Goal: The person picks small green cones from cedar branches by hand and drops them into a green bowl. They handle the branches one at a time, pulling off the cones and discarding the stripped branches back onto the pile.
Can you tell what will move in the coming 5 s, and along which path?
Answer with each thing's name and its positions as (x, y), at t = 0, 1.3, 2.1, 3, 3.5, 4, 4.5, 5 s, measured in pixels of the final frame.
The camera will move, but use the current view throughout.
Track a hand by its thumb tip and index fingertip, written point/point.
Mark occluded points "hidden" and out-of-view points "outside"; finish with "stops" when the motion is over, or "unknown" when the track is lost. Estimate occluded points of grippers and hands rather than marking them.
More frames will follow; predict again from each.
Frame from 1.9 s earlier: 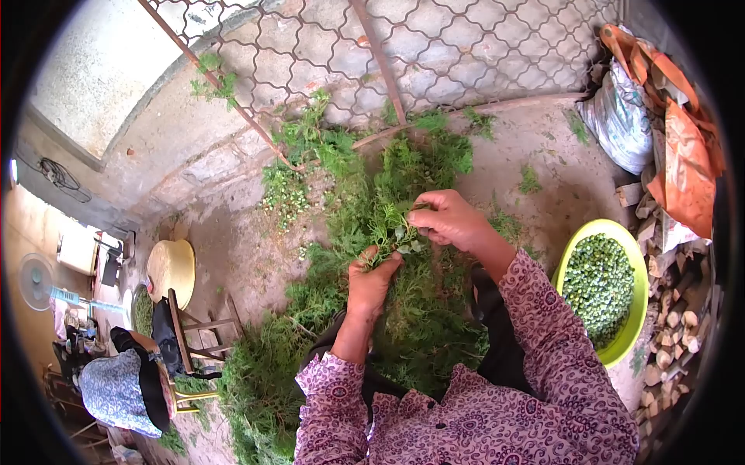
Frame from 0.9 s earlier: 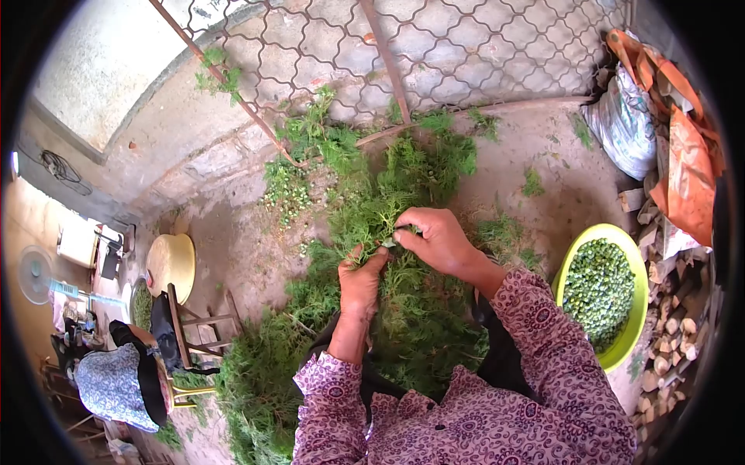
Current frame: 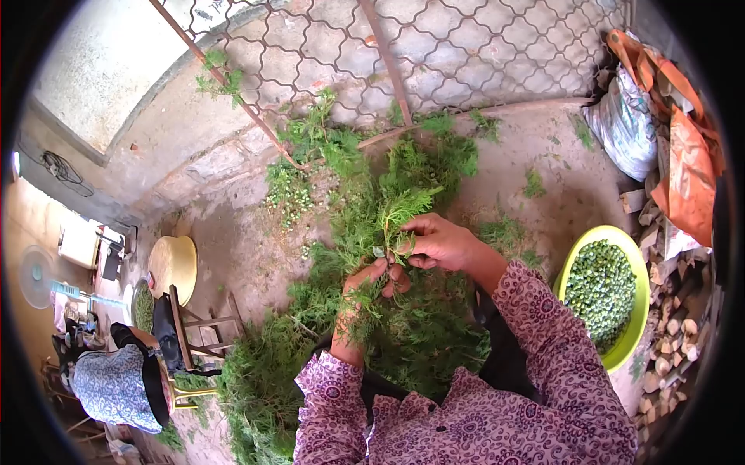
cedar branch: (382, 242) (381, 230) (317, 337) (305, 448) hidden hidden hidden hidden
handful of green cones: hidden hidden (600, 264) (601, 309) hidden hidden hidden hidden
left hand: (378, 259)/(393, 263) (386, 258)/(382, 250) (285, 306)/(292, 292) (283, 440)/(266, 427) (311, 373)/(301, 358) (334, 332)/(329, 322) (397, 289)/(396, 281) (411, 281)/(408, 272)
right hand: (399, 246)/(395, 243) (405, 267)/(399, 257) (603, 253)/(603, 239) (605, 295)/(602, 296) (486, 251)/(490, 251) (421, 289)/(415, 286) (427, 287)/(420, 286) (427, 268)/(428, 273)

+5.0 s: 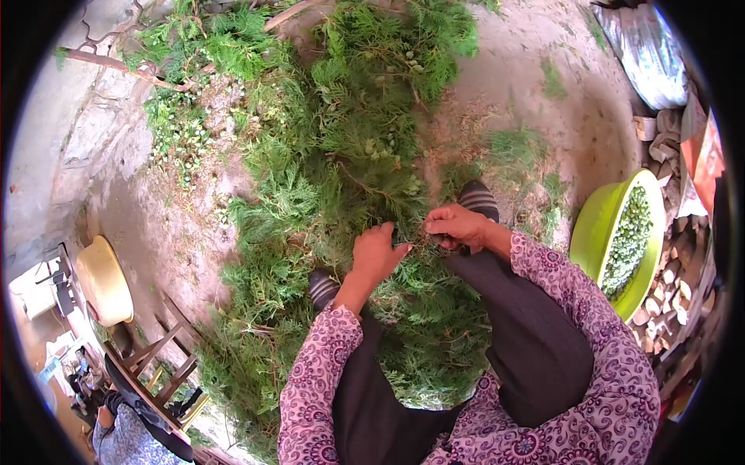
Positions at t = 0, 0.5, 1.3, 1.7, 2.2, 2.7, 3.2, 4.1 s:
cedar branch: (382, 198) (390, 227) (374, 196) (356, 227) (358, 225) (352, 227) (358, 227) (375, 223)
left hand: (400, 245)/(390, 227) (398, 273)/(402, 265) (406, 267)/(382, 226) (350, 241)/(352, 236) (372, 240)/(370, 231) (350, 240)/(352, 234) (366, 246)/(364, 234) (357, 247)/(367, 244)
right hand: (426, 228)/(429, 234) (429, 218)/(430, 225) (397, 231)/(389, 215) (405, 255)/(392, 236) (396, 247)/(393, 227) (404, 249)/(395, 245) (384, 235)/(393, 241) (424, 222)/(406, 211)

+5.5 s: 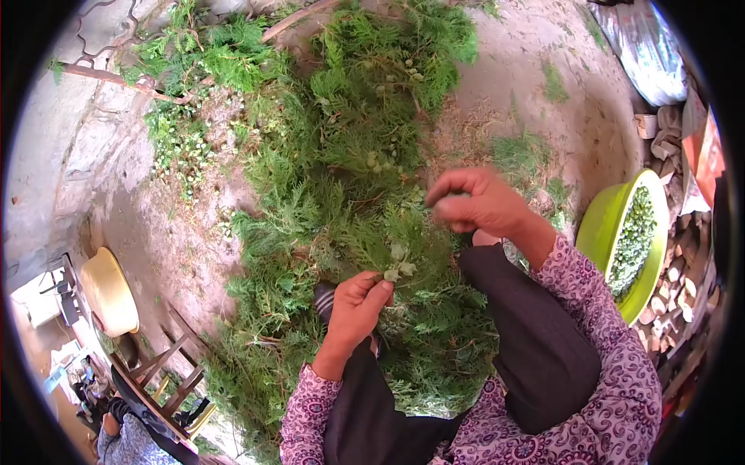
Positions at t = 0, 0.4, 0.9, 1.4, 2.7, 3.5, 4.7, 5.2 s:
cedar branch: (398, 253) (403, 273) (392, 254) (415, 291) (408, 285) hidden hidden hidden
handful of green cones: hidden (426, 248) (428, 232) (436, 254) hidden hidden hidden hidden
left hand: (389, 283)/(394, 284) (399, 293)/(403, 294) (387, 272)/(388, 279) (400, 294)/(404, 297) (388, 302)/(389, 309) (269, 336)/(253, 323) (232, 240)/(229, 236) (226, 224)/(220, 219)
right hand: (442, 205)/(433, 204) (419, 279)/(415, 264) (418, 252)/(414, 243) (433, 271)/(430, 270) (646, 239)/(655, 229) (438, 273)/(427, 256) (437, 256)/(429, 244) (433, 255)/(427, 241)

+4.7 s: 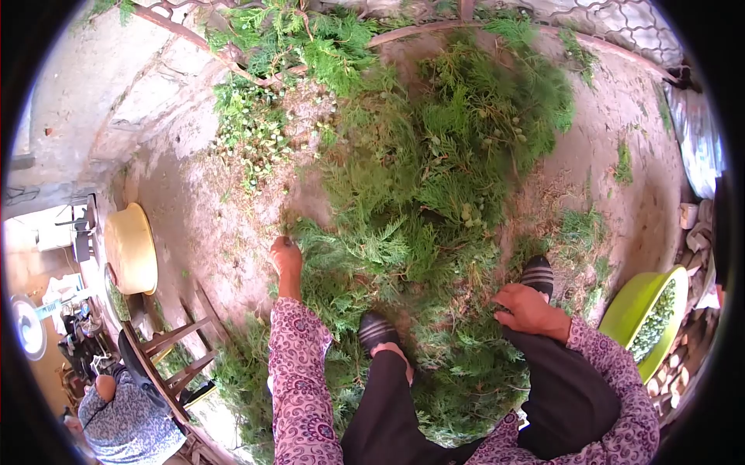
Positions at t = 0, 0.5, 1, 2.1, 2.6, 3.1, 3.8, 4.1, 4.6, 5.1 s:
handful of green cones: hidden hidden (282, 247) hidden (313, 245) (321, 249) (332, 254) (336, 256) (469, 308) hidden
left hand: (290, 244)/(287, 238) (289, 227)/(282, 219) (281, 238)/(280, 232) (305, 219)/(299, 218) (304, 227)/(308, 225) (343, 237)/(337, 234) (353, 227)/(342, 227) (334, 241)/(332, 239) (473, 312)/(479, 300) (509, 348)/(529, 329)
right hand: (500, 316)/(496, 303) (497, 314)/(494, 300) (499, 319)/(496, 304) (501, 320)/(498, 305) (498, 323)/(495, 308) (500, 324)/(497, 309) (500, 324)/(498, 309) (500, 323)/(496, 309) (497, 288)/(475, 303) (510, 293)/(492, 301)

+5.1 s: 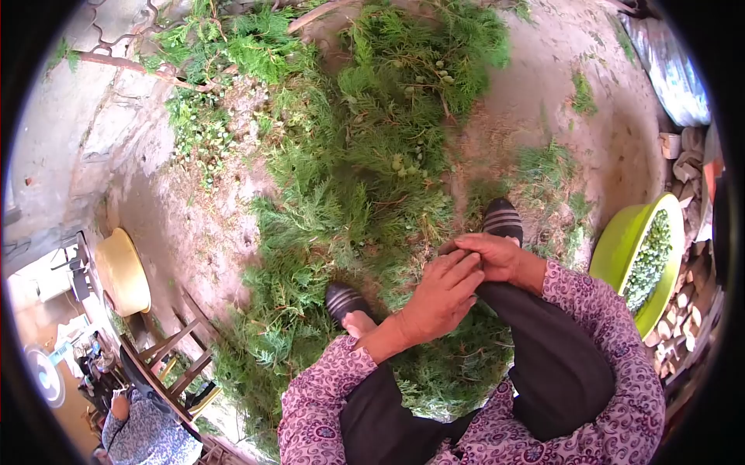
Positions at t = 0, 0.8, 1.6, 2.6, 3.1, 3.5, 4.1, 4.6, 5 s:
cedar branch: (396, 171) (396, 171) (388, 218) (333, 239) (339, 234) (356, 234) (409, 246) outside outside
left hand: (467, 299)/(482, 274) (381, 245)/(369, 218) (387, 256)/(382, 252) (312, 230)/(329, 227) (314, 233)/(352, 223) (336, 230)/(370, 233) (422, 258)/(430, 249) unknown
right hand: (458, 238)/(442, 250) (559, 212)/(564, 191) (462, 281)/(463, 271) (471, 279)/(472, 269) (475, 279)/(477, 268) (472, 270)/(471, 257) (450, 265)/(439, 228) unknown

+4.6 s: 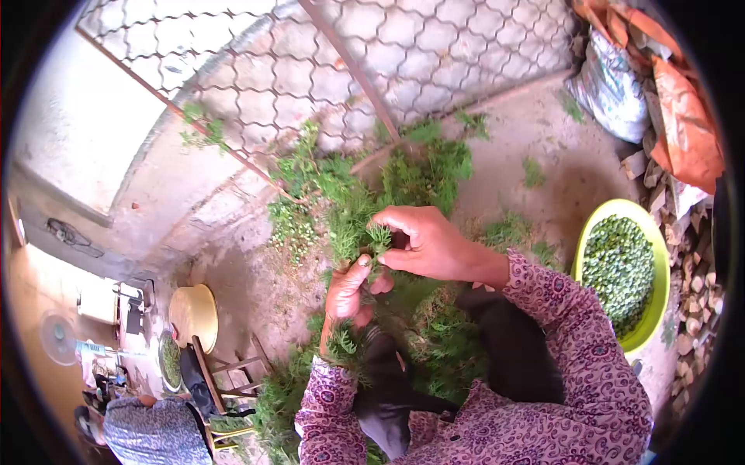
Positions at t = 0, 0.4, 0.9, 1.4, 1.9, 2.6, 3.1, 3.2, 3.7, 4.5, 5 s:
cedar branch: (359, 253) (366, 292) (335, 282) (338, 283) (342, 283) (339, 279) (343, 283) (346, 279) (366, 284) (363, 282) (350, 289)
left hand: (363, 258)/(376, 254) (378, 298)/(403, 294) (335, 284)/(349, 299) (358, 291)/(349, 283) (369, 298)/(360, 282) (356, 288)/(354, 280) (359, 306)/(361, 288) (360, 310)/(359, 290) (397, 322)/(391, 292) (351, 302)/(371, 289) (359, 294)/(353, 282)
right hand: (389, 252)/(381, 229) (397, 295)/(381, 278) (404, 230)/(390, 243) (387, 239)/(384, 242) (366, 287)/(372, 291) (368, 292)/(380, 287) (385, 281)/(379, 278) (393, 263)/(385, 258) (379, 288)/(367, 272) (391, 273)/(379, 258) (383, 268)/(385, 270)

